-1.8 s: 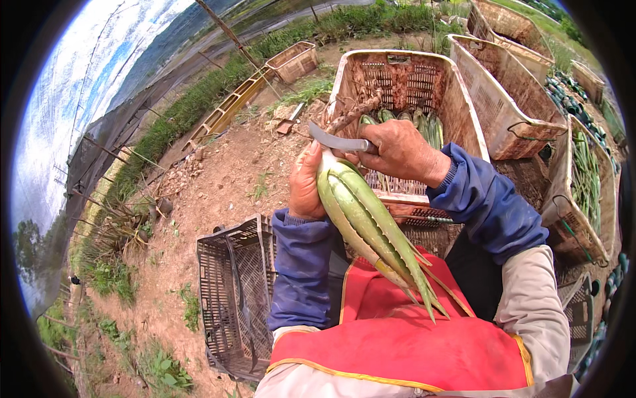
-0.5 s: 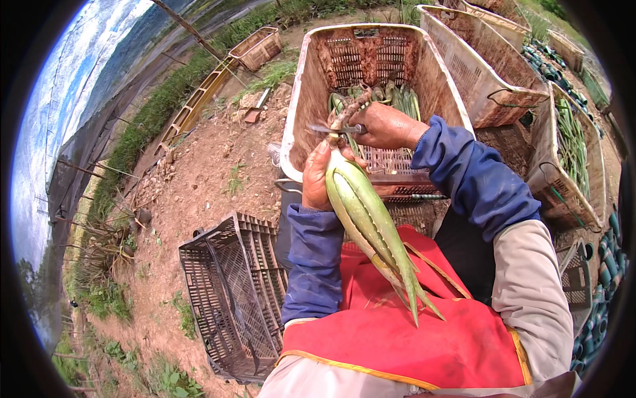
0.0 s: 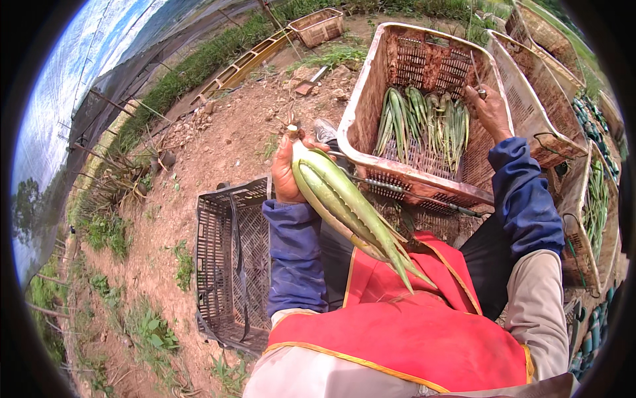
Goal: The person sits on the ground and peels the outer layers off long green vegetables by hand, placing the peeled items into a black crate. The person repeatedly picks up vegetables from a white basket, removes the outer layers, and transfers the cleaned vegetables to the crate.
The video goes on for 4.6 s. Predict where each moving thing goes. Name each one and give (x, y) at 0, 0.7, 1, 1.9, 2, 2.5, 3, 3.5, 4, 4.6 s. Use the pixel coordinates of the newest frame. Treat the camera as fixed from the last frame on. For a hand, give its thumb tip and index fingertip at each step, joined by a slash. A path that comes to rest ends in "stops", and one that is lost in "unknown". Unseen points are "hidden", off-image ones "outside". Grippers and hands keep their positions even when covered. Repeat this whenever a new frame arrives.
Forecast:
large pale green aloe plant: (343, 204) (219, 240) (214, 265) (214, 264) (239, 258) (258, 239) (255, 234) (252, 227) stops
curved knife: (478, 84) hidden hidden hidden hidden (553, 229) hidden hidden hidden hidden
left hand: (279, 142)/(302, 143) (199, 281)/(204, 271) (198, 305)/(202, 299) (201, 226)/(200, 218) (231, 215)/(232, 212) (270, 214)/(270, 213) (255, 201)/(250, 200) (380, 219)/(383, 221) (395, 239)/(398, 236) (407, 233)/(404, 228)
right hand: (466, 87)/(471, 95) (482, 87)/(486, 97) (484, 89)/(486, 98) (493, 95)/(497, 104) (498, 98)/(504, 109) (548, 237)/(547, 236) (521, 257)/(527, 254) (454, 105)/(456, 101) (398, 132)/(410, 114) (423, 106)/(423, 104)

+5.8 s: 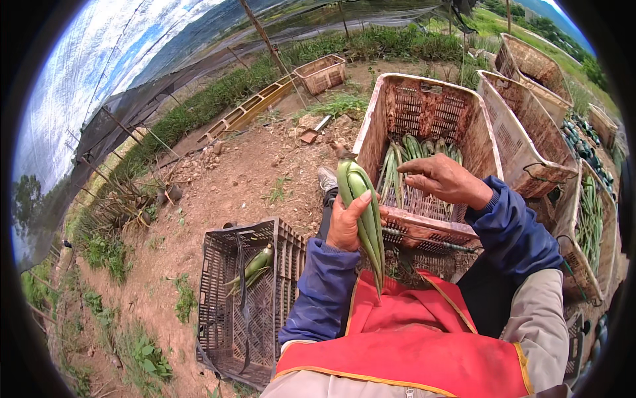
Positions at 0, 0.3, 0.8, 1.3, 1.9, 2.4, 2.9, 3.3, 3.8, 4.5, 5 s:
green aloe plant: (363, 209) (402, 209) (408, 212) (401, 219) (404, 223) (407, 227) (411, 222) (399, 225) (348, 227) (260, 268) (270, 287)
green aloe leaf: hidden hidden hidden hidden hidden (427, 229) (428, 220) (437, 202) (430, 202) (549, 158) hidden
left hand: (364, 192)/(371, 191) (414, 212)/(393, 175) (420, 210)/(408, 183) (397, 210)/(404, 202) (402, 210)/(405, 201) (398, 208)/(408, 200) (423, 224)/(398, 189) (377, 201)/(406, 195) (321, 203)/(351, 190) (267, 278)/(261, 272) (264, 266)/(249, 255)
right hand: (409, 183)/(403, 171) (400, 173)/(412, 167) (411, 165)/(423, 166) (424, 156)/(423, 167) (410, 185)/(408, 191) (408, 178)/(401, 181) (403, 175)/(407, 180) (405, 165)/(405, 171) (409, 173)/(409, 181) (549, 132)/(542, 129) unknown

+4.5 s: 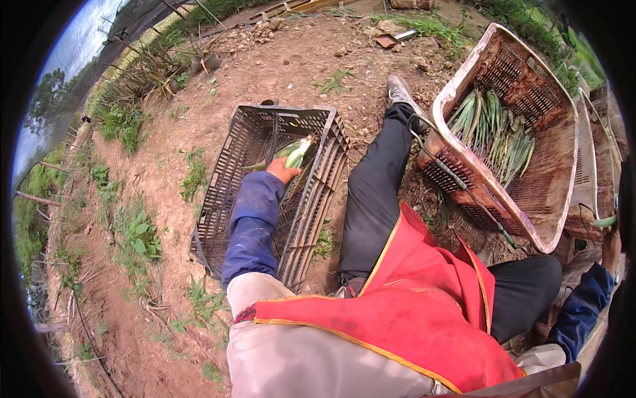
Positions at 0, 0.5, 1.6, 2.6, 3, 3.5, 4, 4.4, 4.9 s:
green aloe plant: (295, 159) (299, 183) stops
slender aloe plant with brown tips: hidden hidden (520, 162) (520, 164) (517, 157) (547, 125) (471, 167) (485, 194) (480, 191)
withered yellowish aloe leaf: hidden hidden hidden hidden hidden hidden (493, 149) (509, 193) (504, 191)
left hand: (298, 172)/(293, 163) (297, 157)/(284, 140) (386, 165)/(391, 161) (436, 225)/(437, 219) (437, 228)/(438, 215) (465, 188)/(477, 180) (456, 115)/(472, 112) (501, 155)/(503, 147) (499, 160)/(495, 147)

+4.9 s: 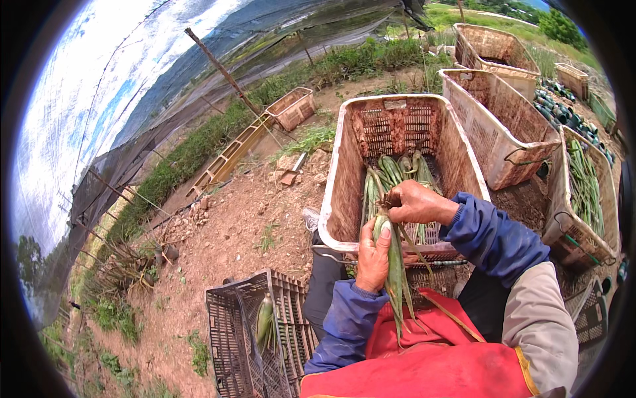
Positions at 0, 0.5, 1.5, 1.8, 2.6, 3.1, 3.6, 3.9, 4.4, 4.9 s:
slender aloe plant with brown tips: (392, 259) (389, 259) (388, 260) (387, 259) (365, 261) (237, 315) (227, 323) (230, 311) (239, 314) (252, 319)
withered yellowish aloe leaf: (409, 242) hidden hidden hidden (420, 240) (479, 141) hidden hidden hidden hidden
left hand: (385, 228)/(382, 218) (371, 230)/(391, 225) (399, 248)/(395, 231) (396, 249)/(396, 231) (337, 245)/(367, 227) (245, 312)/(236, 303) (232, 327)/(219, 317) (224, 312)/(208, 298) (308, 283)/(312, 276) (400, 306)/(397, 298)
right hand: (393, 214)/(394, 209) (374, 218)/(385, 220) (390, 210)/(394, 206) (385, 208)/(386, 206) (380, 222)/(384, 228) (466, 109)/(457, 105) (571, 133)/(568, 126) (617, 246)/(619, 245) (590, 201)/(592, 192) (420, 184)/(428, 180)

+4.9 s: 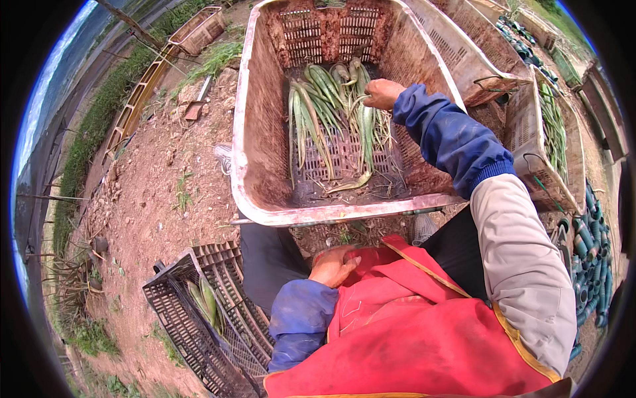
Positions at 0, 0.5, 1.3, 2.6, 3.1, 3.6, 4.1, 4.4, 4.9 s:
gray-green aloe plant: (366, 119) (362, 107) (290, 122) (339, 224) (313, 250) (353, 263) (349, 247) (347, 235) (342, 241)
thin dark green aloe leaf: hidden hidden hidden hidden hidden hidden (394, 215) (379, 221) (378, 220)
left hand: (358, 260)/(352, 247) (364, 248)/(354, 237) (279, 246)/(289, 209) (294, 204)/(319, 175) (267, 218)/(309, 195) (319, 225)/(392, 225) (358, 240)/(347, 204) (361, 233)/(349, 209) (310, 237)/(348, 201)
right hand: (364, 102)/(373, 96) (372, 124)/(366, 99) (385, 138)/(321, 75) (319, 171)/(331, 163) (321, 180)/(312, 180) (343, 214)/(331, 206) (331, 197)/(336, 196) (331, 206)/(337, 196) (317, 179)/(321, 192)

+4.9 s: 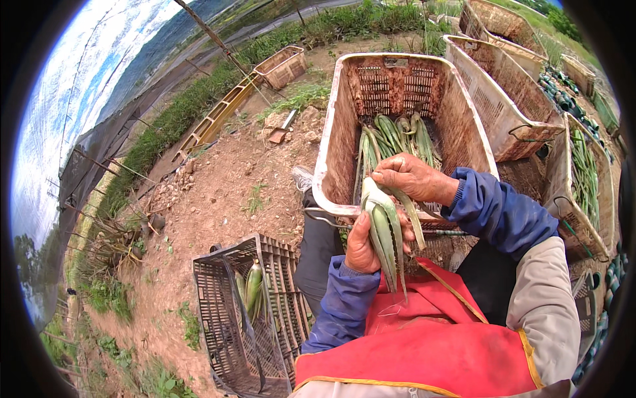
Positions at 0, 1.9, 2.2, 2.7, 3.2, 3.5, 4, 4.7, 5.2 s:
gray-green aloe plant: (384, 224) (372, 236) (376, 230) (380, 232) (392, 251) (412, 282) (278, 281) (208, 293) hidden
thin dark green aloe leaf: (410, 213) (414, 215) (421, 207) (426, 212) (424, 221) (424, 197) (438, 158) (518, 145) hidden
left hand: (362, 214)/(392, 198) (354, 210)/(371, 205) (387, 216)/(359, 192) (390, 219)/(365, 195) (383, 236)/(409, 215) (425, 262)/(441, 244) (262, 266)/(262, 255) (214, 298)/(194, 290) (264, 242)/(264, 229)
right hand: (373, 176)/(375, 190) (370, 187)/(370, 189) (372, 193)/(369, 185) (385, 190)/(378, 185) (384, 202)/(377, 208) (401, 186)/(396, 189) (427, 113)/(417, 112) (519, 102)/(511, 99) (571, 170)/(568, 165)

